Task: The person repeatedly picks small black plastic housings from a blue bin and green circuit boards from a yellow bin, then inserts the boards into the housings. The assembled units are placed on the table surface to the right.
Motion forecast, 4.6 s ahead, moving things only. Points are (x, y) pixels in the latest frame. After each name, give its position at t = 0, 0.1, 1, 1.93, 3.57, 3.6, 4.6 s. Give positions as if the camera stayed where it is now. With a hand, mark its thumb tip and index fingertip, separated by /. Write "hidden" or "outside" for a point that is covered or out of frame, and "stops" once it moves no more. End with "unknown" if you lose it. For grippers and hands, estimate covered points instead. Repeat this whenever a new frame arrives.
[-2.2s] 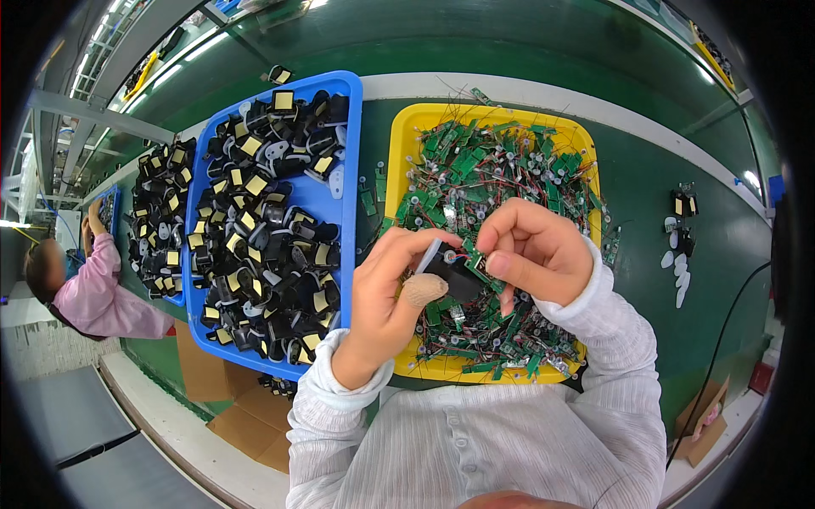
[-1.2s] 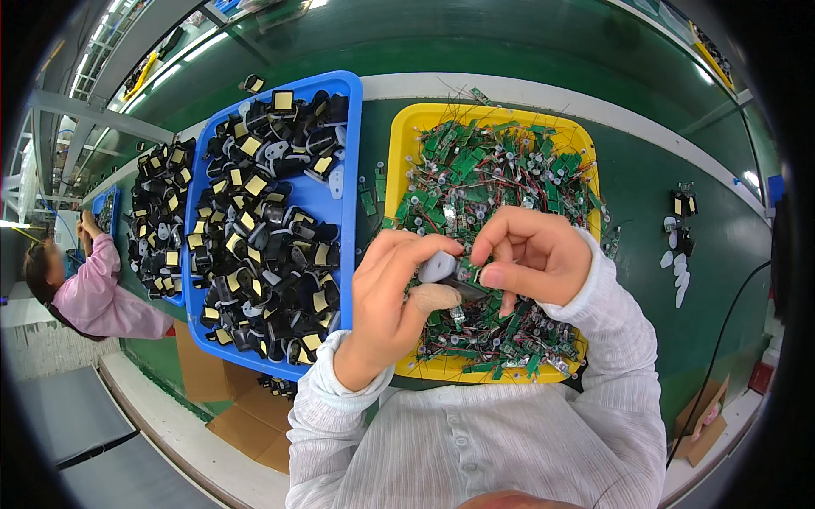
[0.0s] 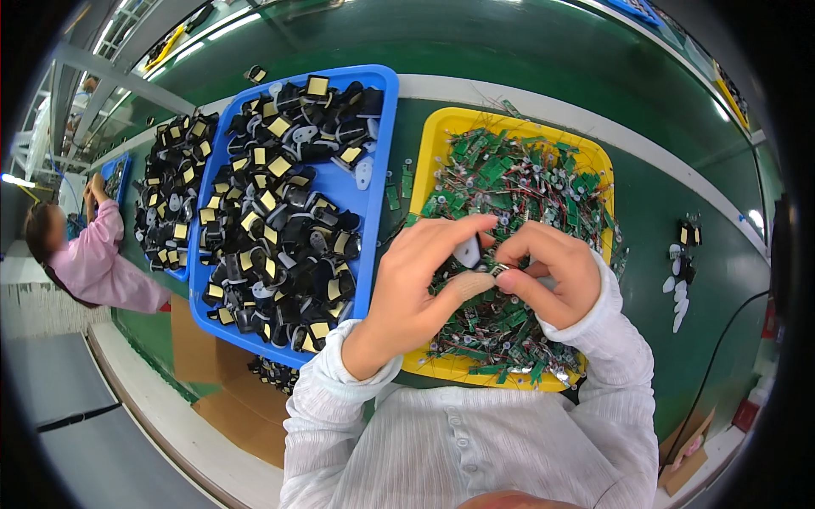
black plastic housing with grey end: (471, 252) (469, 251) (434, 65) stops
black plastic housing with grey end: hidden hidden hidden (476, 228) (491, 240) (491, 241) (475, 247)
green circuit board with wires: hidden hidden hidden (506, 254) (511, 272) (511, 272) (494, 277)
left hand: (486, 286)/(489, 218) (482, 283)/(479, 216) (281, 195)/(266, 195) (476, 276)/(463, 239) (478, 282)/(474, 250) (480, 283)/(474, 250) (460, 275)/(461, 254)
right hand: (505, 281)/(506, 269) (519, 272)/(523, 260) (580, 120)/(574, 103) (524, 273)/(518, 253) (500, 286)/(507, 274) (500, 287)/(507, 276) (493, 291)/(485, 275)

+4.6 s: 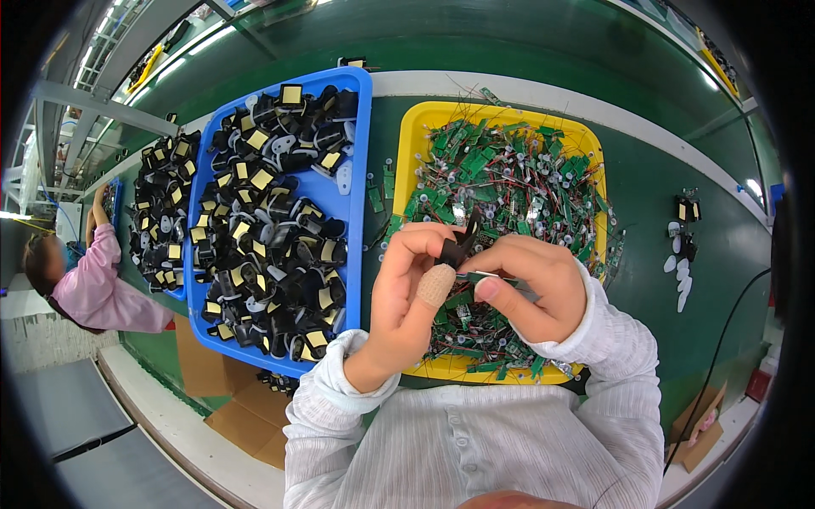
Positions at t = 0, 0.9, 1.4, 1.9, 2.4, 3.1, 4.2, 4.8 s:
black plastic housing with grey end: (458, 244) (453, 245) (450, 267) (454, 275) (457, 280) (474, 247) (489, 164) (488, 67)
left hand: (445, 275)/(445, 253) (459, 275)/(440, 243) (452, 279)/(445, 228) (463, 290)/(451, 245) (467, 294)/(454, 246) (466, 278)/(471, 210) (351, 206)/(315, 185) (301, 206)/(269, 203)
right hand: (481, 289)/(471, 274) (482, 291)/(484, 260) (501, 266)/(504, 252) (490, 283)/(493, 271) (494, 290)/(496, 275) (493, 284)/(497, 268) (550, 192)/(555, 181) (550, 88)/(548, 72)

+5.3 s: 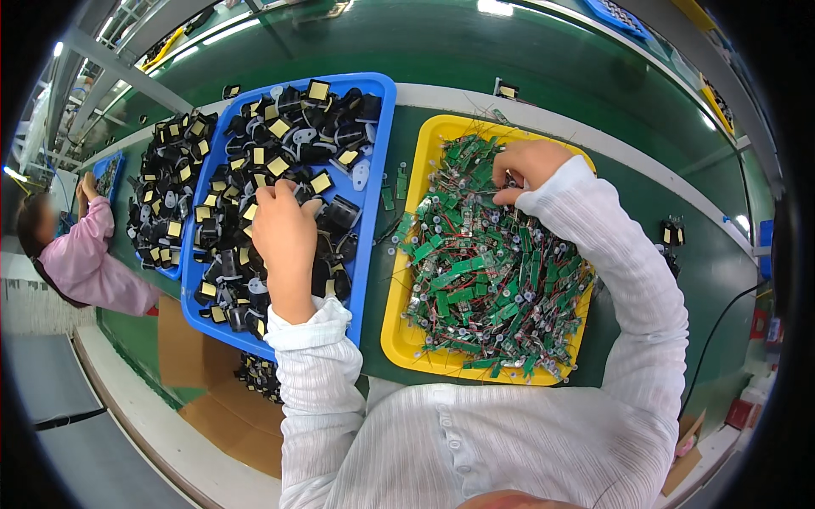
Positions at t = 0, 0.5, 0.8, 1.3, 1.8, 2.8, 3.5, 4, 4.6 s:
black plastic housing with grey end: (298, 193) (433, 216) (456, 227) (461, 241) (455, 232) (449, 229) (471, 237) (473, 247) (463, 260)
green circuit board with wires: (504, 188) (497, 214) (502, 237) (496, 235) (487, 257) (475, 265) (474, 265) (482, 268) (489, 259)
left hand: (311, 202)/(288, 187) (441, 233)/(434, 200) (466, 252)/(462, 208) (469, 265)/(475, 217) (477, 282)/(447, 237) (454, 269)/(439, 238) (464, 274)/(459, 243) (475, 277)/(468, 243) (456, 255)/(464, 228)
right hand: (500, 197)/(511, 183) (509, 221)/(504, 209) (506, 251)/(504, 230) (497, 251)/(501, 220) (487, 266)/(494, 247) (478, 279)/(481, 254) (481, 281)/(482, 267) (489, 280)/(490, 264) (494, 260)/(494, 253)

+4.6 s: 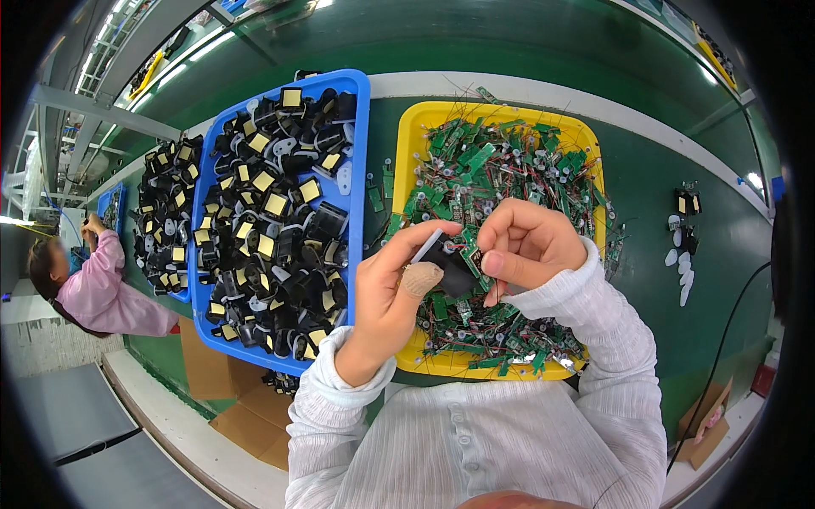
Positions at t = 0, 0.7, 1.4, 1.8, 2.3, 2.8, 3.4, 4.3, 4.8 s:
black plastic housing with grey end: (446, 265) (447, 268) (453, 249) (454, 247) (446, 261) (557, 51) (541, 51) (480, 57) (480, 57)
black plastic housing with grey end: hidden hidden hidden hidden hidden hidden (308, 212) (439, 244) (443, 241)
green circuit board with wires: (475, 261) (473, 267) (471, 268) (473, 265) (480, 278) hidden hidden hidden hidden
left hand: (436, 262)/(446, 228) (446, 272)/(449, 237) (457, 273)/(458, 212) (462, 283)/(452, 209) (468, 286)/(460, 232) (341, 226)/(308, 192) (320, 209)/(299, 206) (447, 291)/(452, 243) (444, 281)/(440, 239)
right hand: (479, 263)/(481, 253) (482, 276)/(487, 258) (481, 281)/(489, 264) (486, 283)/(495, 267) (486, 297)/(497, 279) (567, 68)/(573, 62) (517, 100)/(509, 84) (478, 260)/(463, 233) (460, 273)/(458, 249)

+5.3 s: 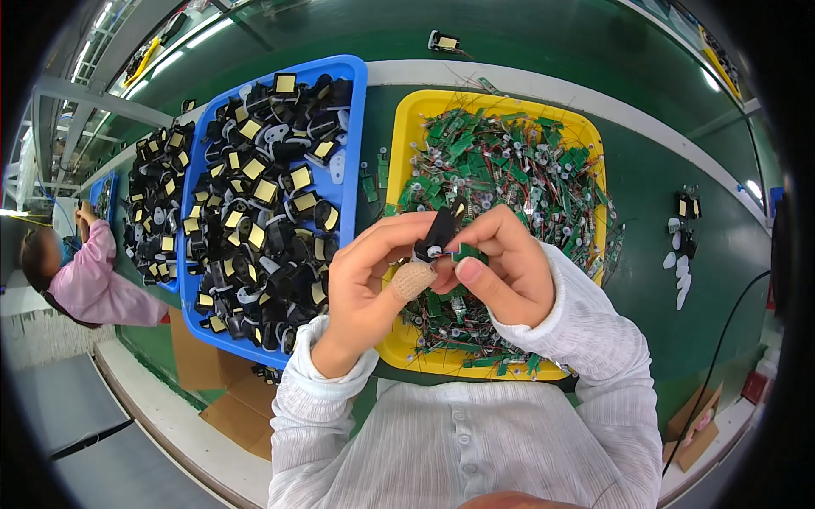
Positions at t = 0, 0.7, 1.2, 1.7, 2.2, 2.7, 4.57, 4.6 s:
black plastic housing with grey end: (439, 233) (429, 221) (430, 219) (440, 229) (444, 230) (432, 226) (441, 247) (440, 248)
green circuit board with wires: (469, 256) (459, 262) (456, 264) (441, 269) (436, 258) (442, 254) (447, 268) (447, 266)
left hand: (438, 277)/(432, 230) (430, 272)/(413, 238) (434, 271)/(414, 239) (423, 269)/(419, 242) (422, 266)/(428, 232) (429, 267)/(416, 218) (436, 274)/(444, 207) (436, 275)/(443, 208)
right hand: (462, 268)/(456, 252) (444, 275)/(450, 255) (447, 274)/(451, 263) (444, 277)/(441, 267) (448, 266)/(442, 271) (452, 267)/(439, 254) (460, 282)/(474, 267) (461, 282)/(474, 266)

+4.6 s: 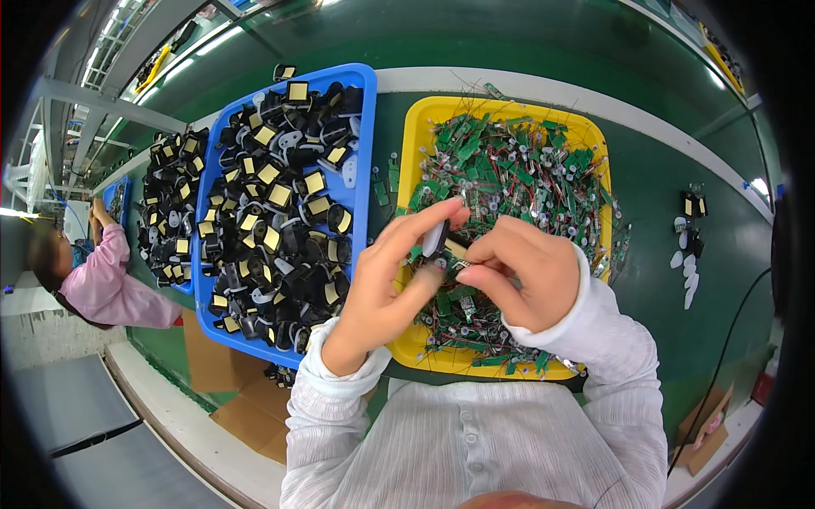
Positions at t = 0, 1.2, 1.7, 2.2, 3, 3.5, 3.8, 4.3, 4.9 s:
black plastic housing with grey end: (446, 244) (539, 57) (498, 50) stops
black plastic housing with grey end: hidden hidden (335, 210) (368, 212) (435, 231) (452, 239) (462, 226) (463, 224) (469, 228)
green circuit board with wires: hidden hidden hidden hidden (496, 248) (494, 258) (485, 251) (474, 257) (475, 263)
left hand: (444, 273)/(450, 209) (341, 243)/(336, 228) (327, 210)/(322, 197) (349, 208)/(347, 206) (421, 235)/(405, 221) (433, 246)/(444, 229) (456, 262)/(451, 227) (463, 266)/(454, 237) (465, 274)/(455, 243)
right hand: (468, 280)/(481, 265) (547, 75)/(554, 70) (578, 179)/(594, 175) (522, 188)/(517, 176) (500, 232)/(499, 227) (496, 243)/(490, 238) (488, 249)/(482, 235) (480, 262)/(480, 241) (474, 270)/(499, 237)

